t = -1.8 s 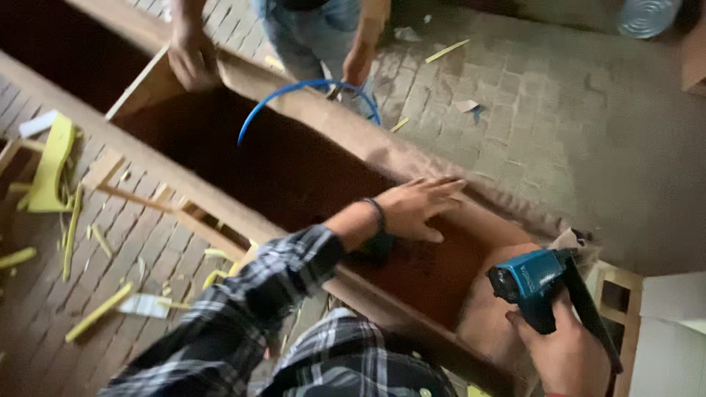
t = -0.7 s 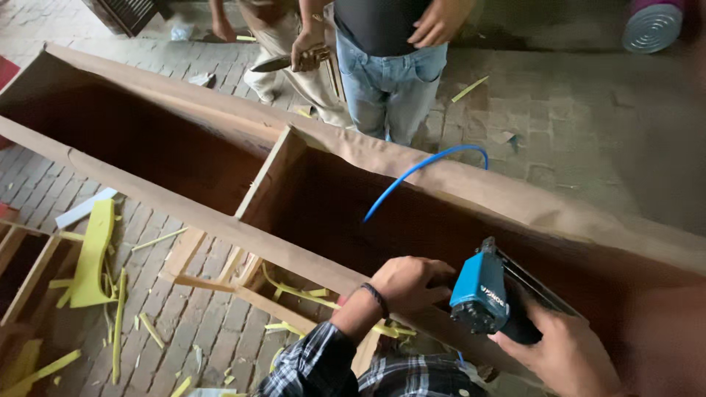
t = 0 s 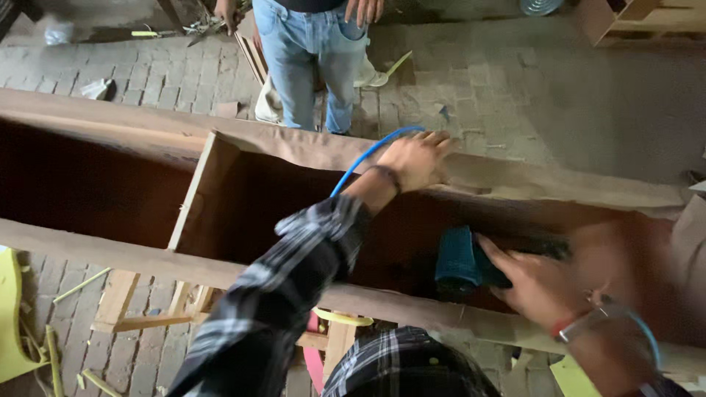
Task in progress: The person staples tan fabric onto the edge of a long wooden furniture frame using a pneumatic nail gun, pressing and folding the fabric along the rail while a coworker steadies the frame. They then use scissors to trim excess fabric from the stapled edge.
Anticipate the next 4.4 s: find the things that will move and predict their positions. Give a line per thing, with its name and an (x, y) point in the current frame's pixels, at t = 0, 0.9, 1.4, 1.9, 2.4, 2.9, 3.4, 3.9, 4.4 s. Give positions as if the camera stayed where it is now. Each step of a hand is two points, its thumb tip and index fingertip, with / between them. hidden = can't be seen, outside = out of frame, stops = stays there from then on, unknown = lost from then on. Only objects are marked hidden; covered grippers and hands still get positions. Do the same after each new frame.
blue pneumatic staple gun: (480, 262) (472, 225) (422, 212) (374, 204) (327, 192) (313, 198) (403, 210) (373, 205) (304, 195)
blue air hose: (381, 143) (381, 143) (381, 143) (381, 143) (381, 143) (381, 143) (253, 77) (43, 75) (52, 67)
left hand: (436, 174)/(448, 146) (432, 173)/(438, 146) (321, 159)/(308, 136) (306, 138)/(307, 134) (255, 143)/(253, 123) (249, 148)/(247, 116) (245, 97)/(247, 120) outside (234, 150)/(233, 133)
right hand: (496, 291)/(475, 232) (480, 244)/(478, 208) (435, 236)/(428, 195) (387, 226)/(380, 188) (340, 218)/(333, 178) (339, 222)/(320, 178) (405, 239)/(411, 179) (387, 237)/(386, 190) (320, 220)/(308, 176)

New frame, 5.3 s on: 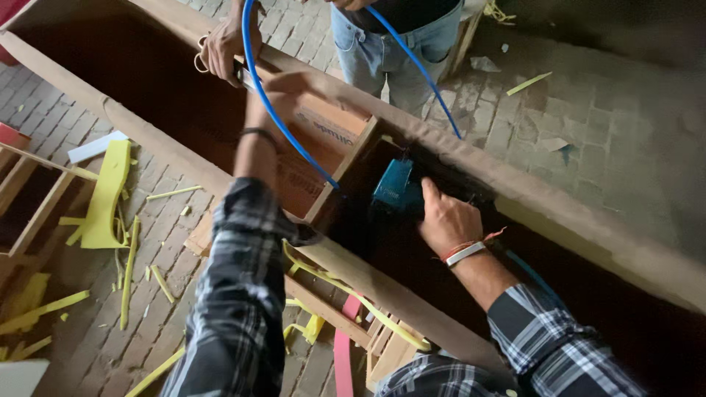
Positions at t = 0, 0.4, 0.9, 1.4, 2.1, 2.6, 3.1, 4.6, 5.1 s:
blue pneumatic staple gun: (408, 190) (404, 193) (450, 222) (524, 277) outside outside outside outside outside
left hand: (283, 84)/(304, 72) (274, 183)/(282, 174) (359, 211)/(368, 203) (370, 208)/(379, 198) outside outside outside outside outside/(686, 260)
right hand: (429, 211)/(426, 179) (416, 220)/(423, 178) (476, 249)/(469, 207) (552, 316)/(553, 262) outside outside outside outside outside

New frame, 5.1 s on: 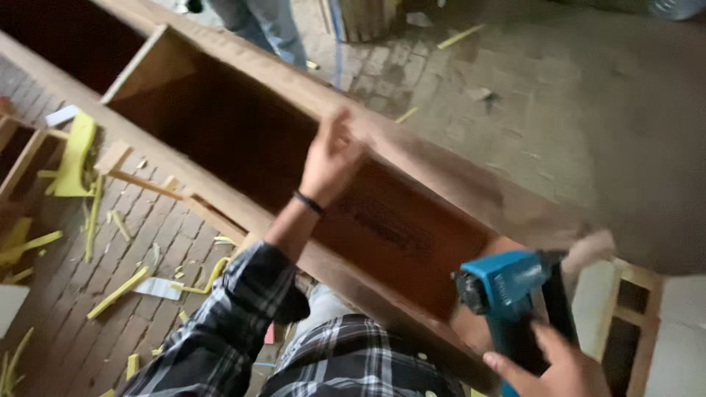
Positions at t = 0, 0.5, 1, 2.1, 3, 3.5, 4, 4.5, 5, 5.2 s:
blue pneumatic staple gun: (518, 298) (501, 314) (482, 309) (484, 318) stops
large brass-handled scissors: hidden hidden hidden (334, 35) (321, 104) (468, 239) (504, 284) (531, 311) (540, 292) (536, 287)
left hand: (364, 140)/(347, 107) (329, 125)/(335, 109) (338, 109)/(349, 96) (351, 41)/(375, 45) (299, 72)/(323, 88) (521, 161)/(531, 182) (565, 234)/(566, 261) (535, 248)/(541, 242) (527, 251)/(529, 245) (525, 252)/(527, 244)
right hand: (498, 355)/(523, 325) (462, 344)/(506, 339) (448, 311)/(485, 310) (393, 254)/(418, 239) (398, 275)/(413, 252) (467, 325)/(445, 294) (503, 341)/(460, 333) (547, 362)/outside (524, 333)/(511, 370) (527, 331)/(510, 366)

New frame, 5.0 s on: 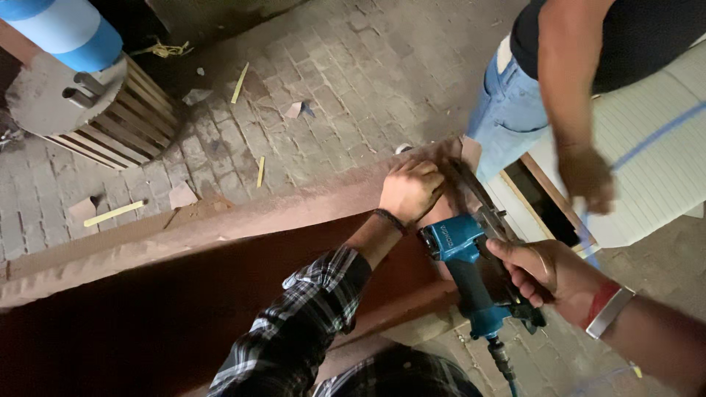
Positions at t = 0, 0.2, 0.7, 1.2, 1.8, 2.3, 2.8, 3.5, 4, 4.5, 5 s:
large brass-handled scissors: (492, 221) (488, 220) (490, 215) (493, 218) (358, 232) (333, 273) (389, 220) (437, 169) (558, 194) (517, 177) (487, 175)
tan fabric strip: hidden hidden hidden hidden hidden hidden hidden hidden (433, 190) (445, 190) (451, 193)
left hand: (440, 189)/(437, 184) (440, 190)/(436, 185) (439, 188)/(438, 183) (434, 184)/(433, 186) (355, 198)/(362, 201) (323, 286)/(327, 271) (385, 237)/(397, 227) (446, 149)/(440, 149) (438, 182)/(440, 184) (447, 185)/(454, 192) (459, 189)/(467, 191)
right hand: (496, 241)/(515, 272) (495, 238)/(511, 270) (499, 234)/(518, 265) (497, 239)/(517, 268) (377, 292)/(384, 284) (449, 296)/(478, 252) (436, 285)/(416, 267) (457, 232)/(468, 218) (585, 229)/(603, 223) (556, 197)/(575, 188) (530, 193)/(546, 175)

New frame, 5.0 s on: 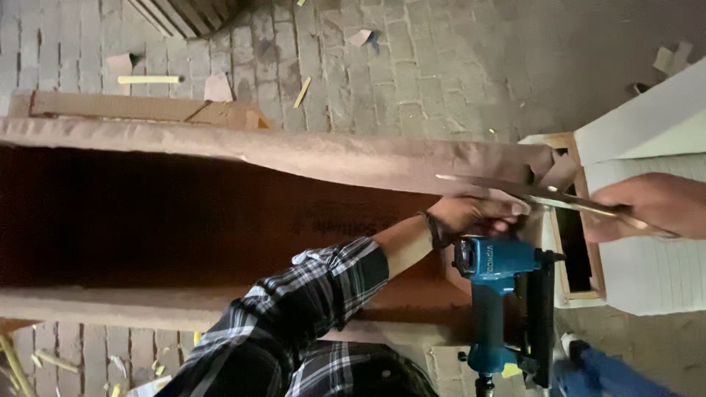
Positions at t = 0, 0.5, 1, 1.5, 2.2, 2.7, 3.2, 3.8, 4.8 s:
large brass-handled scissors: (549, 198) (500, 192) (465, 186) (419, 183) (352, 174) (304, 167) (279, 161) (242, 154) (282, 144)
tan fabric strip: (502, 204) (462, 197) (432, 197) (418, 207) (388, 205) (392, 206) (382, 249) hidden hidden
left hand: (515, 204)/(520, 209) (495, 225)/(504, 211) (435, 195)/(432, 198) (430, 218)/(427, 208) (410, 249)/(401, 258) (409, 258)/(402, 264) (369, 278)/(370, 279) (19, 271)/outside (166, 137)/(171, 141)
right hand: (589, 239)/(618, 228) (535, 222)/(565, 216) (502, 217)/(522, 210) (444, 215)/(465, 215) (367, 199)/(395, 200) (323, 194)/(350, 198) (302, 181)/(330, 184) (260, 174)/(297, 175) (302, 157)/(333, 164)

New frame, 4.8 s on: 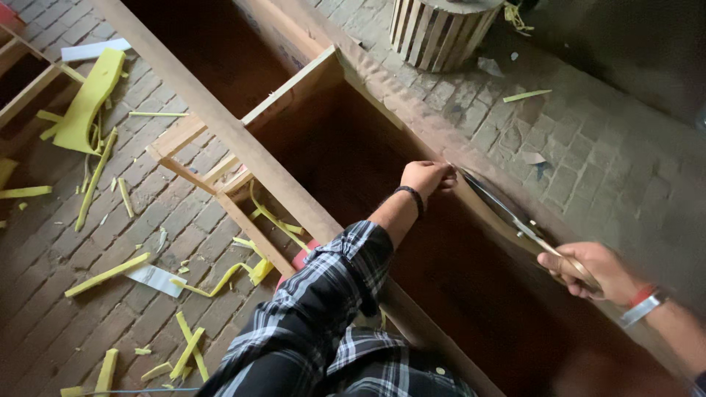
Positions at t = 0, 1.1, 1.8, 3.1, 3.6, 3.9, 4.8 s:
large brass-handled scissors: (523, 227) (500, 206) (469, 177) (410, 127) (396, 115) (393, 113) (455, 183)
thin tan fabric strip: (455, 170) (447, 166) (432, 161) (408, 150) (410, 154) (410, 157) (446, 192)
left hand: (457, 160)/(458, 166) (445, 159)/(448, 165) (437, 172)/(437, 171) (444, 177)/(439, 182) (439, 184)/(433, 188) (437, 192)/(434, 192) (446, 212)/(441, 208)
right hand: (538, 252)/(555, 276) (508, 234)/(525, 253) (476, 197)/(497, 216) (416, 150)/(440, 167) (395, 135)/(420, 149) (395, 137)/(419, 148) (451, 218)/(468, 235)

